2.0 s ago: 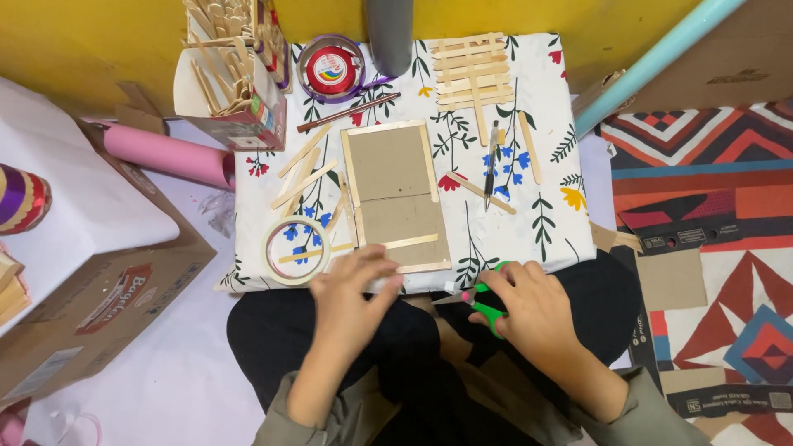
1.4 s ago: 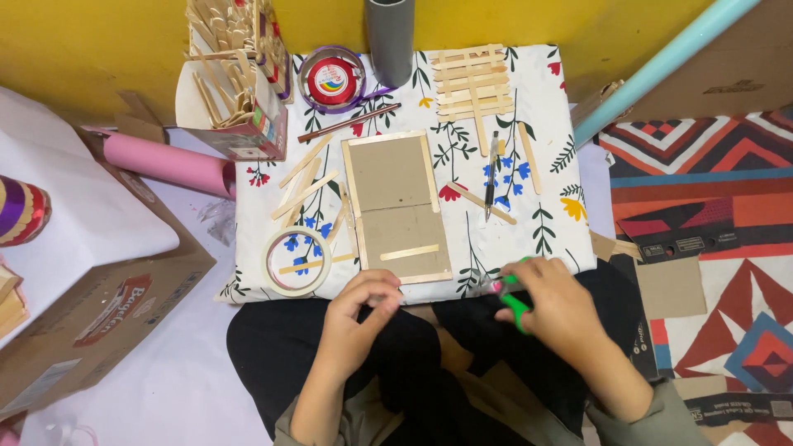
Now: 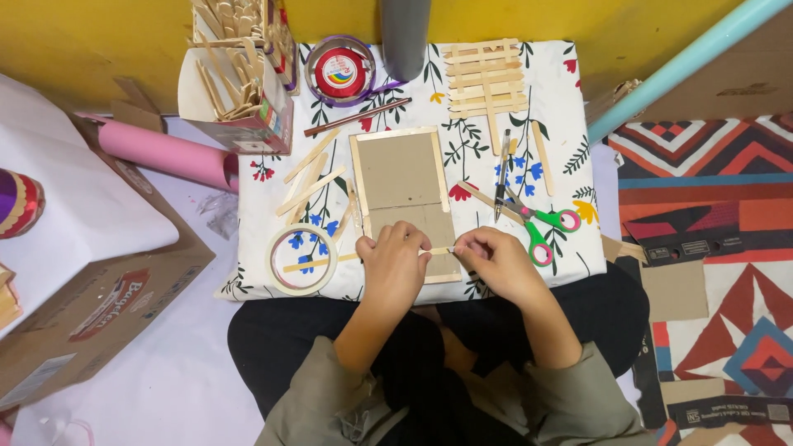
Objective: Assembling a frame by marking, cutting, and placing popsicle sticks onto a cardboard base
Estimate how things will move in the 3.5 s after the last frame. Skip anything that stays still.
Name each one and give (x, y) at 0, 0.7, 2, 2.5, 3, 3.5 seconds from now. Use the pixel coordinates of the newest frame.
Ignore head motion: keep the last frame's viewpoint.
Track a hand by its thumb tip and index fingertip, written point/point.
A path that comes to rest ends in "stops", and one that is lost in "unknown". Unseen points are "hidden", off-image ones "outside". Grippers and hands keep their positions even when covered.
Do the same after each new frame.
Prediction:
wooden popsicle stick: (435, 250) (438, 264) (441, 270) (451, 262) (495, 250) (492, 223)
left hand: (428, 257)/(425, 253) (442, 268)/(453, 256) (447, 268)/(458, 256) (443, 270)/(454, 257) (489, 420)/(496, 366) outside/(501, 445)
right hand: (460, 255)/(459, 255) (466, 258)/(466, 259) (461, 251)/(465, 254) (471, 250)/(462, 252) (528, 236)/(523, 236) (533, 224)/(526, 219)

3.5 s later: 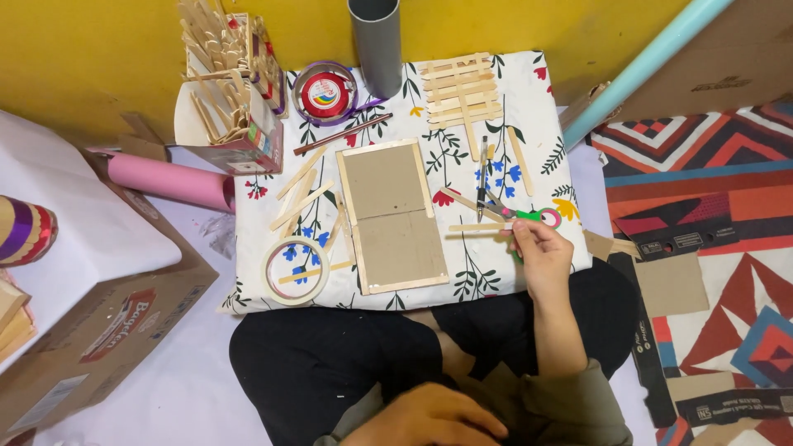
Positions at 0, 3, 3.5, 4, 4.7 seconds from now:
wooden popsicle stick: (478, 227) (478, 236) (477, 236) (474, 236) (420, 316)
small piece of white tape: hidden (509, 233) (508, 233) (506, 232) (451, 313)
right hand: (520, 226)/(513, 223) (519, 232)/(512, 230) (518, 233)/(511, 231) (515, 229)/(509, 229) (461, 315)/(455, 315)

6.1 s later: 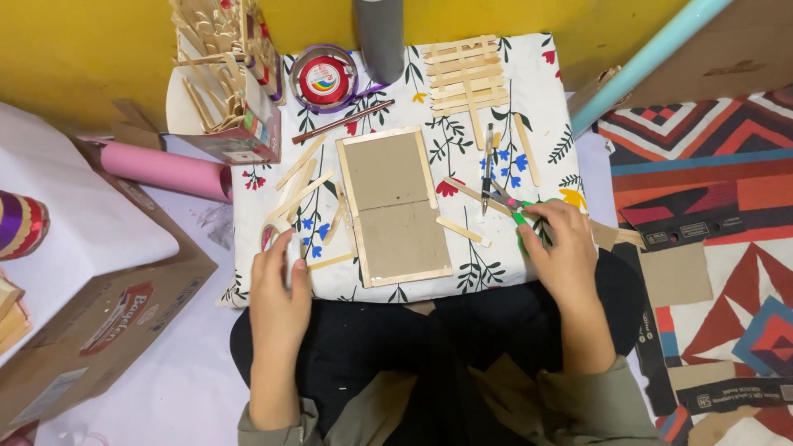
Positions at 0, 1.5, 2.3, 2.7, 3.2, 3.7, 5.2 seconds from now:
white tape roll: (280, 248) (411, 317) (408, 315) (311, 252) stops
green and pink scissors: (517, 208) (456, 338) (468, 327) (474, 300) (457, 310) (510, 237) (515, 210)
wooden popsicle stick: (460, 229) (460, 229) (460, 229) (460, 229) (460, 229) (460, 229) (450, 253)
small piece of white tape: hidden (430, 300) (438, 297) (441, 295) (430, 304) (401, 267) hidden
left hand: (300, 263)/(293, 232) (417, 333)/(416, 288) (411, 332)/(403, 279) (341, 271)/(322, 237) (428, 309)/(426, 306) (396, 294)/(404, 273) (411, 297)/(405, 271)
right hand: (520, 226)/(526, 211) (450, 388)/(443, 341) (442, 373)/(453, 314) (454, 319)/(470, 277) (452, 325)/(458, 285) (516, 275)/(523, 229) (452, 259)/(460, 228)

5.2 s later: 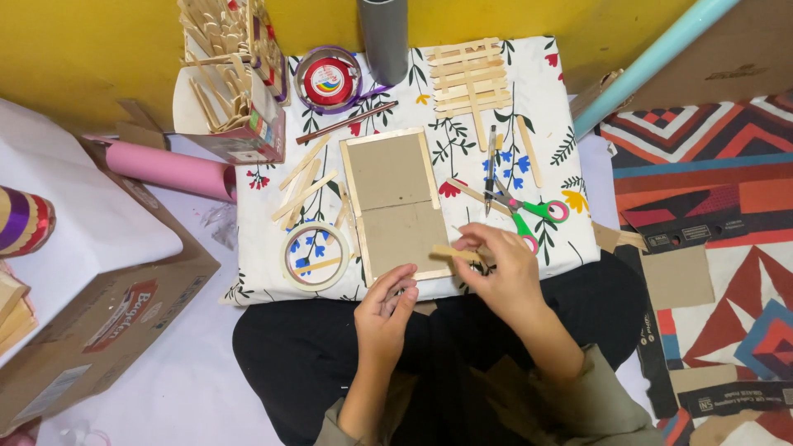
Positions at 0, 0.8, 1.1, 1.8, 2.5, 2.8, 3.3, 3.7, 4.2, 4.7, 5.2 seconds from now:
wooden popsicle stick: (456, 253) (422, 300) (410, 299) (426, 304) (433, 295) (418, 297) (422, 302) (426, 308) (418, 304) stops
left hand: (416, 297)/(411, 271) (420, 293)/(422, 282) (426, 293)/(429, 280) (437, 306)/(438, 291) (444, 316)/(435, 282) (435, 298)/(437, 288) (442, 299)/(441, 287) (445, 301)/(442, 288) (437, 303)/(441, 294) (444, 304)/(446, 294) (439, 306)/(439, 296)
right hand: (457, 259)/(466, 228) (453, 301)/(458, 278) (463, 291)/(460, 290) (452, 292)/(452, 290) (474, 288)/(498, 268) (466, 296)/(465, 294) (460, 292)/(462, 287) (457, 291)/(462, 284) (476, 286)/(477, 274) (452, 297)/(456, 291) (455, 314)/(457, 294)

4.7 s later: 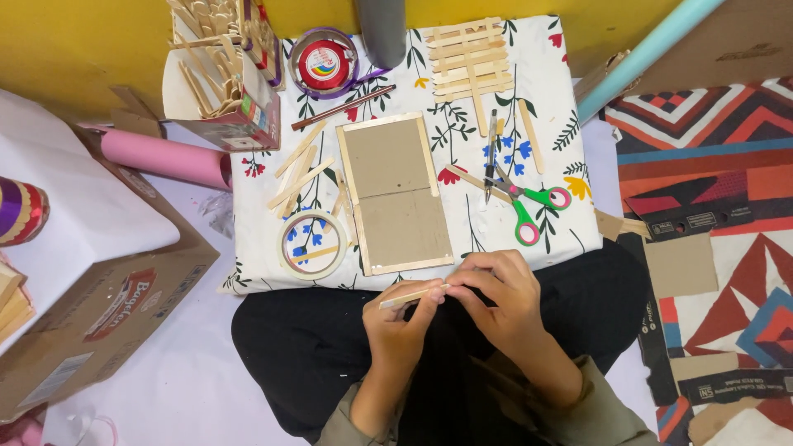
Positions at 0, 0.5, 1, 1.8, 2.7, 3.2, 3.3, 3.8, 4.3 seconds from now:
wooden popsicle stick: (413, 296) (413, 295) (423, 327) (427, 332) (425, 322) (429, 332) (431, 338) (433, 341) (419, 299)
small piece of white tape: (444, 286) (450, 290) (460, 303) (467, 317) (464, 319) (470, 313) (472, 312) (473, 309) (447, 323)
left hand: (439, 295)/(441, 285) (434, 297)/(434, 287) (451, 316)/(446, 305) (454, 325)/(451, 313) (454, 325)/(453, 314) (456, 325)/(452, 313) (459, 326)/(454, 315) (462, 325)/(455, 315) (433, 299)/(441, 285)
right hand: (447, 288)/(451, 282) (451, 306)/(452, 284) (461, 305)/(473, 299) (473, 311)/(470, 311) (473, 314)/(473, 321) (480, 323)/(525, 333) (479, 328)/(519, 344) (478, 325)/(517, 342) (459, 330)/(488, 340)

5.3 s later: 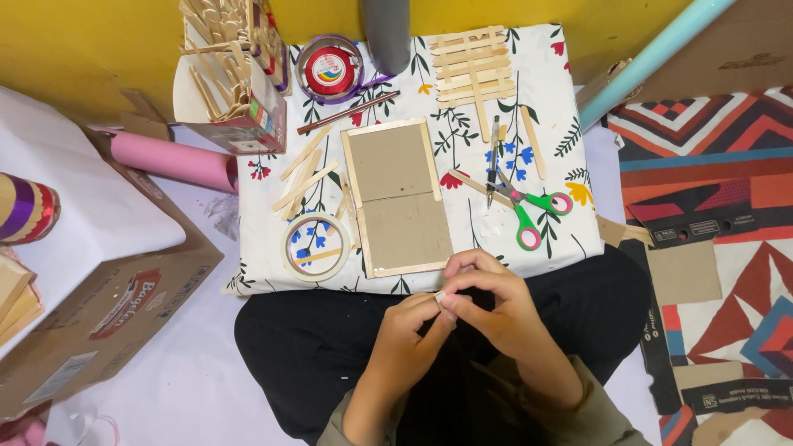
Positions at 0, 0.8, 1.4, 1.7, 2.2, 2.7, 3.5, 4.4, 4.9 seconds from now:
wooden popsicle stick: (440, 304) (444, 322) (444, 325) (447, 316) (452, 310) stops
right hand: (447, 304)/(445, 301) (446, 314)/(445, 307) (460, 303)/(455, 295) (460, 318)/(497, 313) (460, 318)/(501, 327) (459, 318)/(500, 338) (460, 324)/(499, 341) (470, 319)/(512, 312) (463, 307)/(487, 299)

